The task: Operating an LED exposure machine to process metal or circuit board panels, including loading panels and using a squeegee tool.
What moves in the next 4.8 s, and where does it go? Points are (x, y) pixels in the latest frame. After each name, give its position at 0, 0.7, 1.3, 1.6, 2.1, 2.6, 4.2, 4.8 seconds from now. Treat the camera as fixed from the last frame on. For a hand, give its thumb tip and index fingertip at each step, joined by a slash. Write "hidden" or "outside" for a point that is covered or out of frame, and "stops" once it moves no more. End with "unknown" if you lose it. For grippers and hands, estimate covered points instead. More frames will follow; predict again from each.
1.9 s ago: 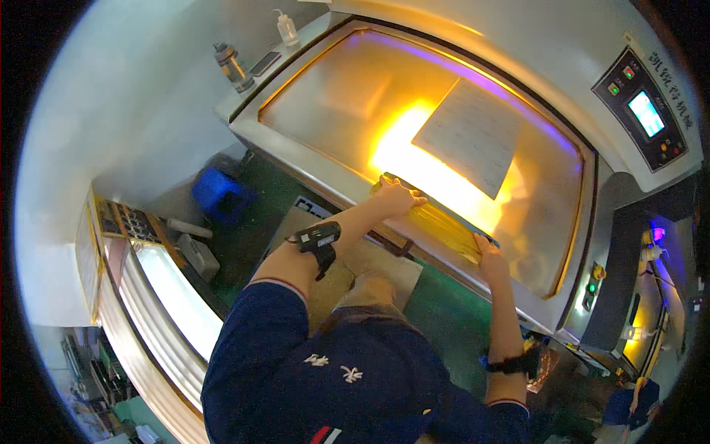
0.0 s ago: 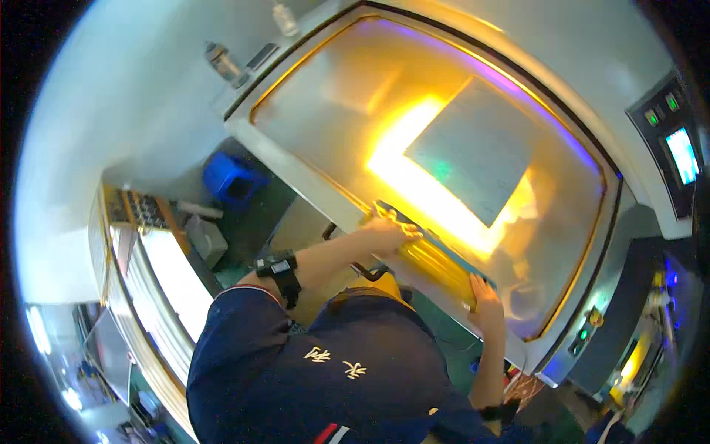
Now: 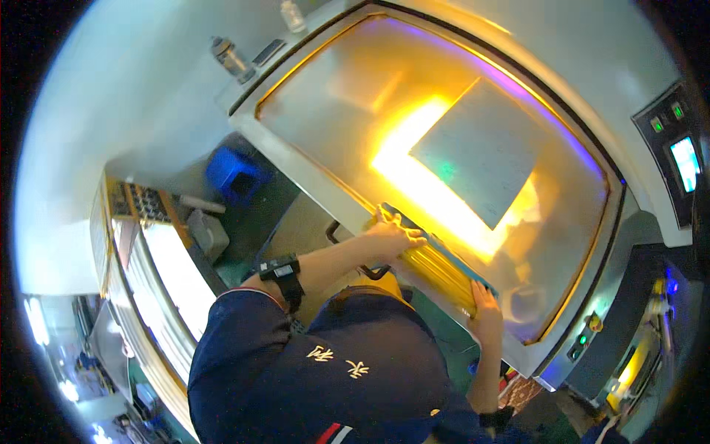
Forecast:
yellow squeegee with blue edge: (437, 261) (514, 147) (532, 125) (511, 166) (456, 238) (298, 222) (406, 225) (406, 225)
upper exposure drawer with hinged clear lid: (439, 172) (439, 172) (439, 172) (439, 172) (439, 172) (439, 172) (436, 147) (473, 136)
left hand: (396, 256)/(424, 239) (481, 126)/(504, 125) (499, 105)/(517, 100) (467, 150)/(486, 141) (394, 214)/(421, 204) (286, 279)/(287, 264) (305, 217)/(304, 208) (334, 224)/(336, 216)
right hand: (471, 309)/(476, 280) (545, 191)/(542, 167) (559, 158)/(556, 138) (530, 202)/(527, 187) (488, 284)/(493, 258) (562, 337)/(581, 350) (445, 264)/(466, 254) (468, 219)/(486, 212)

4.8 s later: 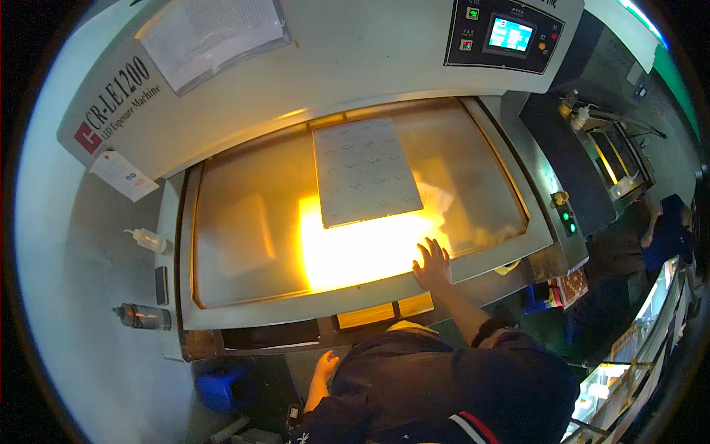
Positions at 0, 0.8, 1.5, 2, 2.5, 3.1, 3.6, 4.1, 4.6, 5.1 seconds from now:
upper exposure drawer with hinged clear lid: (355, 200) (332, 156) hidden hidden hidden hidden hidden hidden hidden hidden
lower exposure drawer with hinged clear lid: hidden hidden (335, 222) (296, 277) (275, 271) (208, 338) outside stops
dark glossy panel: hidden hidden (256, 218) hidden hidden (290, 255) (271, 262) (313, 341) outside outside
left hand: (337, 357)/(331, 350) (306, 397)/(302, 391) (246, 358)/(248, 348) (208, 354)/(214, 325) (135, 357)/(148, 307) (111, 303)/(132, 256) (232, 293)/(230, 258) (273, 365)/(280, 334) outside outside
right hand: (415, 263)/(421, 244) (334, 258)/(336, 239) (361, 317)/(374, 311) (335, 353)/(348, 345) (306, 303)/(304, 286) (346, 284)/(357, 277) (329, 292)/(338, 293) (333, 374)/(337, 381) outside outside

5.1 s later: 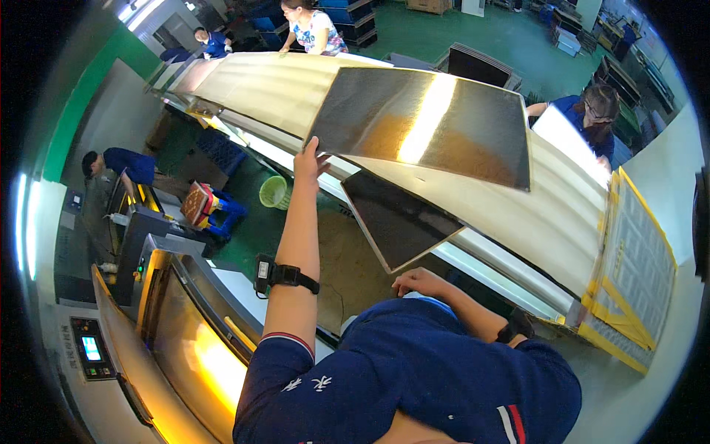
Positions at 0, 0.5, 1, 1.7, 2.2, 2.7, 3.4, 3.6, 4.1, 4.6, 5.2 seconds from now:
yellow squeegee with blue edge: (241, 333) hidden hidden hidden hidden hidden hidden hidden hidden (279, 290) (271, 271)
lower exposure drawer with hinged clear lid: (144, 383) (144, 383) (144, 383) (144, 383) (144, 383) (144, 383) (142, 372) (183, 373) (237, 377) (247, 380) (265, 380)
dark glossy panel: (424, 124) (246, 260) (265, 425) (265, 431) (261, 423) stops
gray panel with printed logos: hidden hidden hidden (223, 89) (178, 163) (202, 344) (224, 370) (213, 379) stops
left hand: (314, 136)/(318, 140) (217, 357)/(218, 349) (277, 399)/(275, 392) (287, 399)/(282, 409) (282, 390)/(277, 399) unknown
right hand: (397, 280)/(396, 289) (329, 315)/(330, 319) (273, 365)/(279, 366) (271, 101)/(252, 88) (224, 135)/(218, 133) (208, 315)/(205, 329) (226, 358)/(219, 364) (229, 333)/(227, 339) (230, 274)/(231, 277) (256, 307)/(256, 307) (267, 277)/(267, 276)

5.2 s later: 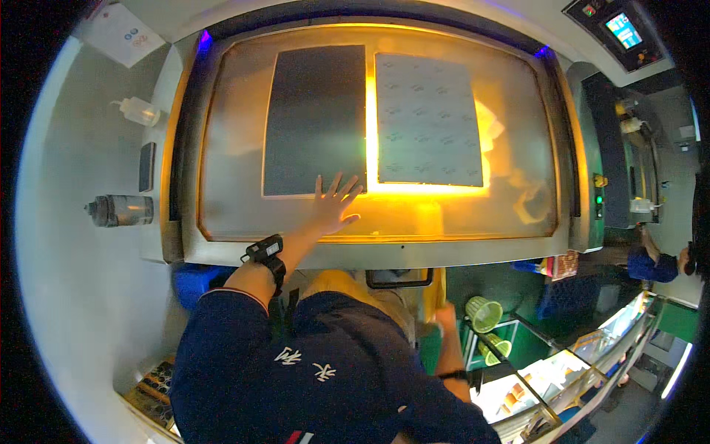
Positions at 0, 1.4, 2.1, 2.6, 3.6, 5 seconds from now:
yellow squeegee with blue edge: (435, 295) (313, 94) (323, 225) (344, 41) (432, 239) (403, 79)
left hand: (359, 218)/(360, 188) (264, 108)/(282, 88) (277, 238)/(292, 218) (304, 45)/(316, 33) (384, 260)/(401, 230) (363, 83)/(375, 68)
right hand: (430, 304)/(432, 302) (356, 97)/(350, 84) (374, 233)/(365, 212) (385, 56)/(375, 31) (476, 246)/(469, 228) (451, 90)/(435, 73)

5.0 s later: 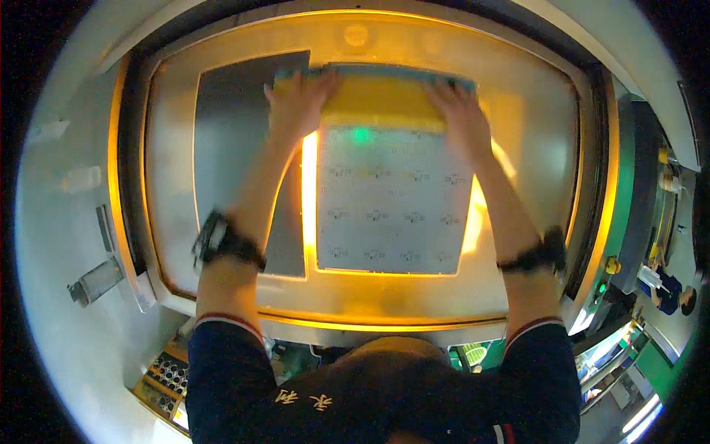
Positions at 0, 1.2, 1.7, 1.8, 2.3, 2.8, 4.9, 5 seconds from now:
yellow squeegee with blue edge: (377, 100) (411, 278) (380, 296) (371, 284) (403, 76) (372, 301) hidden hidden
upper exposure drawer with hinged clear lid: hidden hidden hidden hidden hidden hidden (300, 274) (262, 368)
left hand: (317, 107)/(336, 81) (351, 313)/(371, 285) (327, 317)/(347, 294) (308, 301)/(330, 277) (366, 133)/(361, 112) (322, 307)/(341, 283) (215, 345)/(212, 325) (207, 348)/(202, 324)
right hand: (452, 120)/(431, 91) (572, 287)/(598, 285) (468, 335)/(491, 322) (442, 353)/(463, 340) (447, 356)/(471, 346) (427, 331)/(428, 307) (343, 372)/(361, 368) (341, 383)/(359, 380)

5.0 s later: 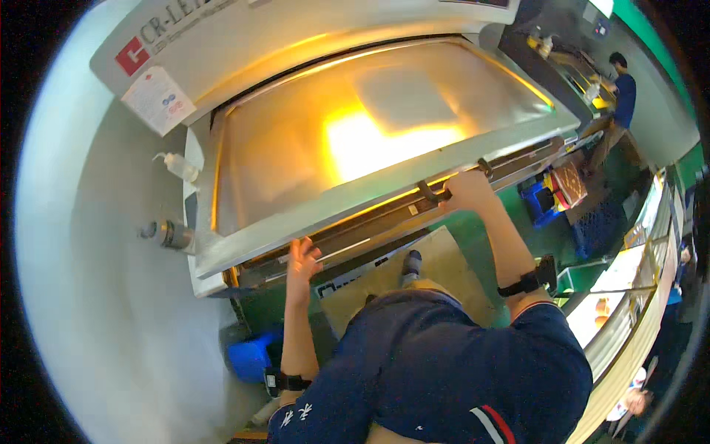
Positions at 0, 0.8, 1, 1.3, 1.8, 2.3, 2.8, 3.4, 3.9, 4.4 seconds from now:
upper exposure drawer with hinged clear lid: (379, 131) (422, 31) (451, 32) stops
gray panel with printed logos: (404, 97) (413, 137) (400, 119) (403, 124) (452, 176) (583, 335) (599, 353) (599, 353) hidden hidden
gray finely patterned panel: hidden hidden hidden hidden hidden outside outside outside (452, 145) (298, 134)
left hand: (311, 257)/(304, 240) (284, 129)/(271, 109) (370, 160)/(354, 137) (383, 206)/(370, 172) (349, 211)/(346, 182) (392, 235)/(392, 208) (445, 283)/(464, 263) (426, 255)/(442, 235) (352, 200)/(340, 173) (327, 201)/(321, 184)
right hand: (446, 209)/(455, 194) (423, 134)/(450, 115) (418, 140)/(445, 119) (444, 152)/(464, 155) (466, 236)/(462, 237) (544, 344)/(535, 340) (528, 372)/(535, 380) (534, 392)/(538, 386) (439, 228)/(429, 223) (422, 141)/(436, 125)

